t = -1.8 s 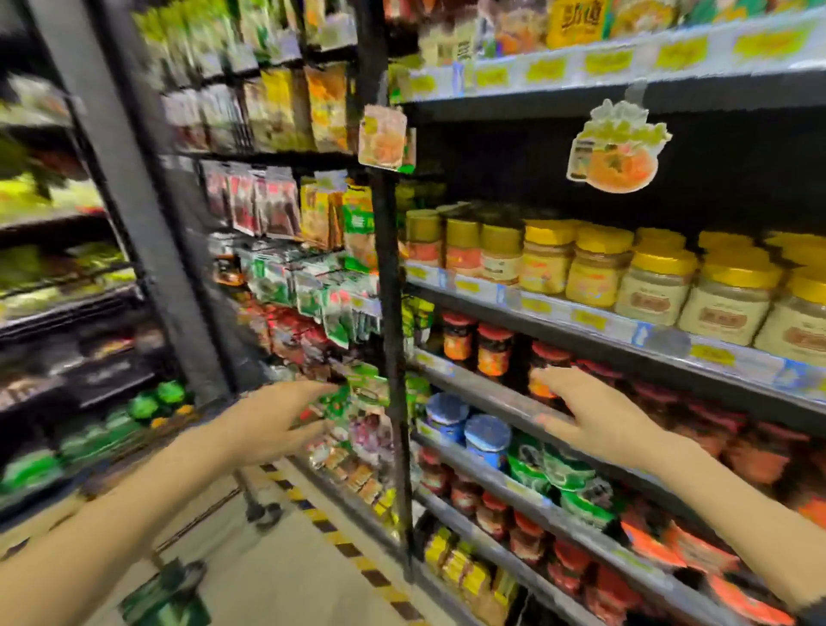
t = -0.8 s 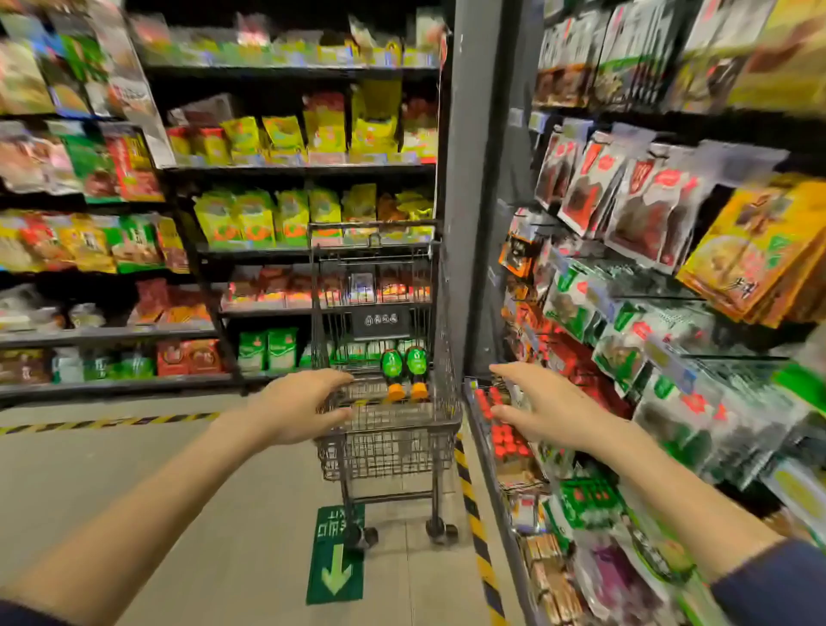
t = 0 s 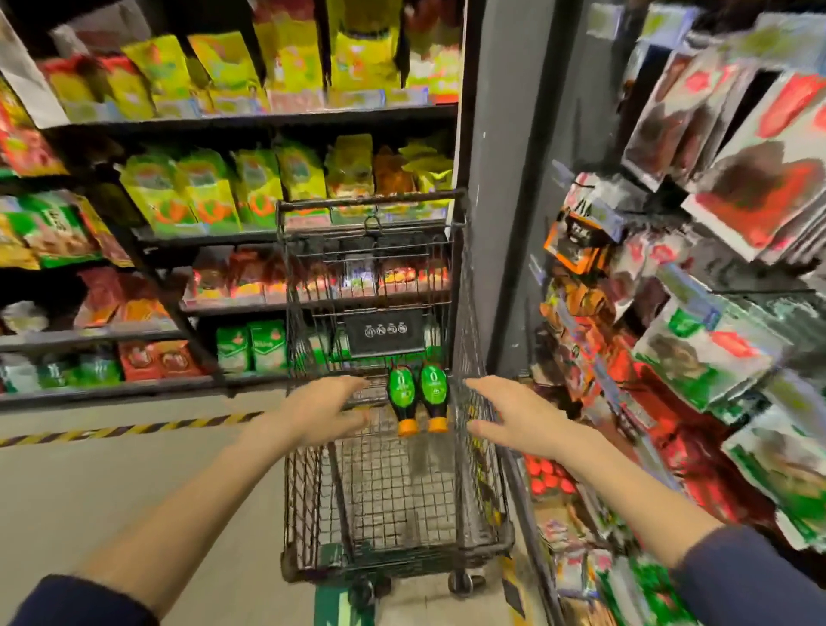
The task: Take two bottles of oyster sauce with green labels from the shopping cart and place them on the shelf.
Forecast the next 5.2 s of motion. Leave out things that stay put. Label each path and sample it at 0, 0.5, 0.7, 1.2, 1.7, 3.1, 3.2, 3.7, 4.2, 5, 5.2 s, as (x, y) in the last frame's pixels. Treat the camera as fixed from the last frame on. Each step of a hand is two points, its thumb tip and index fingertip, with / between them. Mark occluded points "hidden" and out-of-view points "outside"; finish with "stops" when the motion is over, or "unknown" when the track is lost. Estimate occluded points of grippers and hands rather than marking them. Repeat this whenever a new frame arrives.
green-label oyster sauce bottle with yellow cap: (403, 394) (403, 394) (403, 394) (402, 397) (401, 394) (374, 340) (371, 332) (374, 291) (432, 215) hidden hidden
green-label oyster sauce bottle with yellow cap: (435, 391) (435, 391) (435, 391) (433, 389) (435, 395) (417, 385) (413, 373) (432, 291) (542, 221) hidden hidden
left hand: (377, 408)/(370, 371) (384, 392)/(370, 374) (394, 396)/(374, 388) (406, 418)/(390, 407) (411, 403)/(398, 405) (381, 352)/(365, 346) (379, 344)/(362, 335) (387, 313)/(369, 302) (437, 270)/(425, 228) unknown
right hand: (462, 419)/(461, 372) (436, 370)/(441, 346) (424, 375)/(432, 357) (421, 396)/(435, 382) (426, 406)/(434, 392) (405, 379)/(414, 388) (401, 368)/(410, 375) (423, 295)/(427, 295) (509, 256)/(537, 234) unknown

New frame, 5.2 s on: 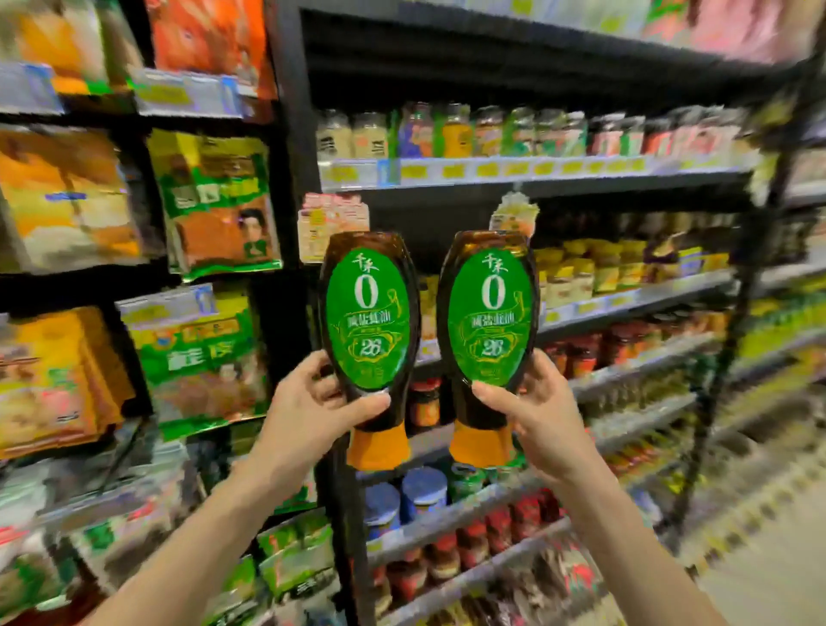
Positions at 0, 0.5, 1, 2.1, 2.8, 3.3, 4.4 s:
green-label oyster sauce bottle with yellow cap: (369, 336) (711, 289) (785, 268) outside outside (781, 248) (779, 250)
green-label oyster sauce bottle with yellow cap: (489, 333) outside outside outside outside outside (754, 246)
left hand: (392, 402)/(376, 359) (724, 348)/(703, 306) (791, 305)/(777, 279) outside outside (797, 269)/(780, 253) (810, 264)/(770, 257)
right hand: (473, 392)/(492, 350) outside outside outside outside outside/(811, 238) (752, 265)/(746, 250)

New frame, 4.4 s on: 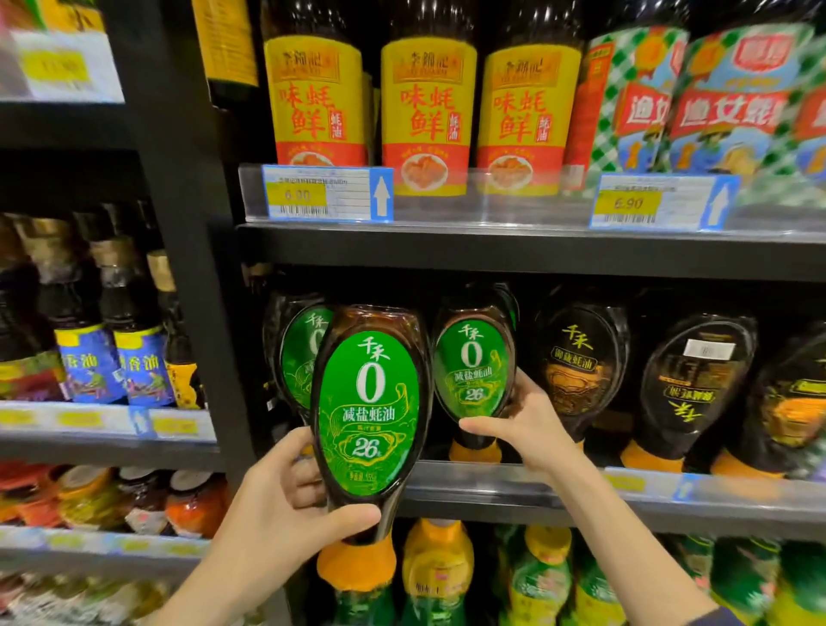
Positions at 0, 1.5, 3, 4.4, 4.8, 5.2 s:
green-label oyster sauce bottle with yellow cap: (369, 426) (413, 378) (392, 368) (390, 369) (392, 367) (399, 362)
green-label oyster sauce bottle with yellow cap: (474, 374) (481, 416) (481, 416) (482, 366) stops
left hand: (383, 537)/(359, 433) (427, 463)/(395, 385) (410, 419)/(377, 382) (422, 420)/(354, 353) (419, 416)/(359, 349) (420, 412)/(368, 340)
right hand: (460, 428)/(477, 376) (423, 408)/(436, 343) (387, 379)/(439, 312) (454, 420)/(529, 340) (461, 419)/(531, 332) (465, 416)/(538, 330)

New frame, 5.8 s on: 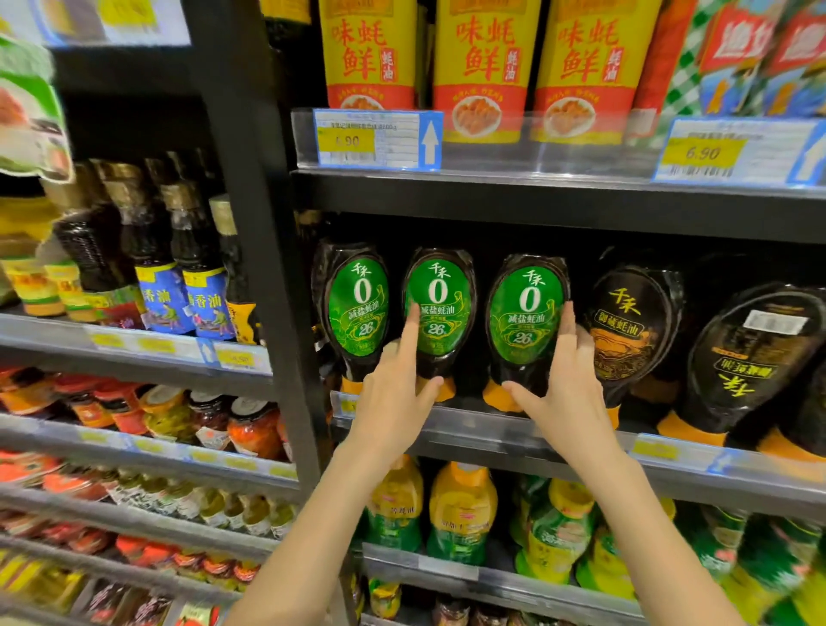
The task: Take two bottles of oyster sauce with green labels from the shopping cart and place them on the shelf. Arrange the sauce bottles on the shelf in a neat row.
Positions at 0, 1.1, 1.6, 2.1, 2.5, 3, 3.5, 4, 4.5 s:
tall yellow-lid jar with yellow-green label: hidden (24, 261) (24, 261) (24, 261) (24, 264) (49, 268) (39, 265) (42, 257) (42, 257)
left hand: (444, 372)/(410, 297) outside outside outside (10, 288)/outside (17, 300)/(25, 218) (12, 292)/(10, 208) outside outside
right hand: (503, 380)/(569, 298) outside outside (10, 312)/outside (80, 318)/(81, 232) (80, 314)/(85, 229) (79, 307)/(86, 224) (19, 304)/(21, 227) outside

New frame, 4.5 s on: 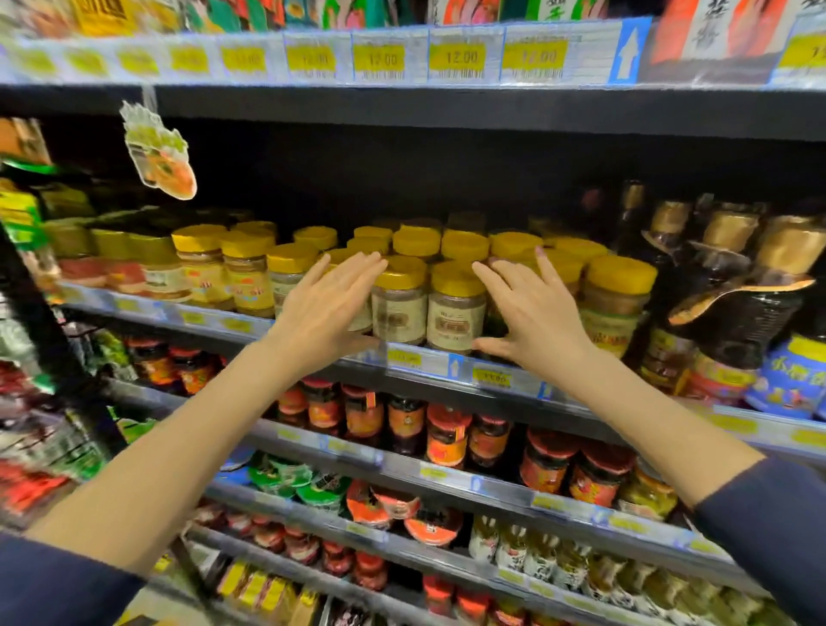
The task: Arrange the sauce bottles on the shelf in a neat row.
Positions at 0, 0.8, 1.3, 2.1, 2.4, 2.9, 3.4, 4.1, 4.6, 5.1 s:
yellow-lid jar with cream label: (292, 275) (292, 275) (292, 275) (292, 275) (292, 275) (300, 285) (311, 284) stops
left hand: (374, 340)/(382, 255) (367, 344)/(391, 277) (397, 316)/(414, 252) (293, 322)/(309, 244) (275, 305)/(293, 237) (271, 320)/(286, 262) (279, 316)/(296, 257) (191, 289)/(199, 222) (186, 297)/(195, 237) (201, 285)/(209, 232)
right hand: (479, 352)/(487, 270) (460, 363)/(469, 288) (466, 357)/(475, 280) (363, 322)/(366, 249) (342, 325)/(347, 260) (350, 330)/(351, 265) (357, 329)/(358, 270) (250, 300)/(252, 229) (262, 315)/(259, 241) (271, 309)/(265, 239)

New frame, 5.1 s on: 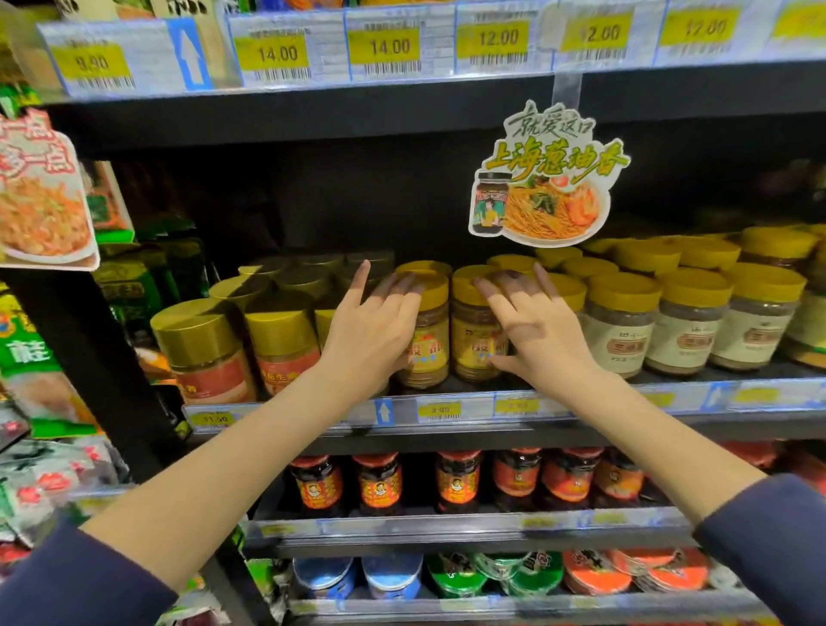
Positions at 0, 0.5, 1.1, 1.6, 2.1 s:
yellow-lid jar with yellow label: (423, 330) (410, 311) stops
left hand: (406, 361)/(408, 287) (378, 368)/(366, 280) (280, 389)/(272, 291) (292, 365)/(289, 287) (299, 362)/(292, 279)
right hand: (500, 370)/(488, 283) (445, 358)/(440, 269) (363, 393)/(349, 303) (371, 385)/(357, 302) (362, 372)/(352, 289)

